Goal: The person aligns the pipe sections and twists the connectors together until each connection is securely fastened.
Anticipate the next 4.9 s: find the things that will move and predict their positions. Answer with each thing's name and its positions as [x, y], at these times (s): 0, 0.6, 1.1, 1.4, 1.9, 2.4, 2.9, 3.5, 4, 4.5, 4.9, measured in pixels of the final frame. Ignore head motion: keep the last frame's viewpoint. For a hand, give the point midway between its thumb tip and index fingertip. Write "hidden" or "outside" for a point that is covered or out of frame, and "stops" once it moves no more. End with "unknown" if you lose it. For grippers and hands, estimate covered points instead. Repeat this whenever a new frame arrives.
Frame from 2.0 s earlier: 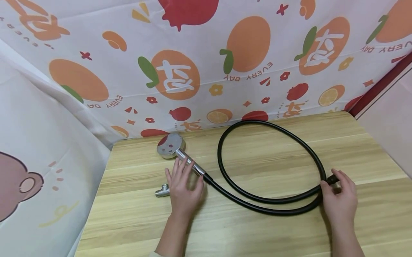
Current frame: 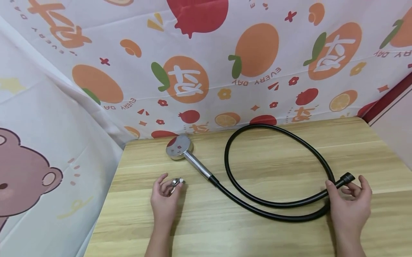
small chrome valve fitting: [176, 183] [204, 166] [207, 165] [214, 163] [218, 164] [223, 163] [223, 163] [228, 163] [231, 161] stops
left hand: [164, 180] [192, 164] [202, 161] [206, 163] [210, 165] [212, 165] [212, 163] [218, 164] stops
right hand: [335, 179] [333, 177] [332, 176] [328, 171] [308, 159] [277, 150] [242, 163] [240, 162] [237, 161] [235, 165] [232, 167]

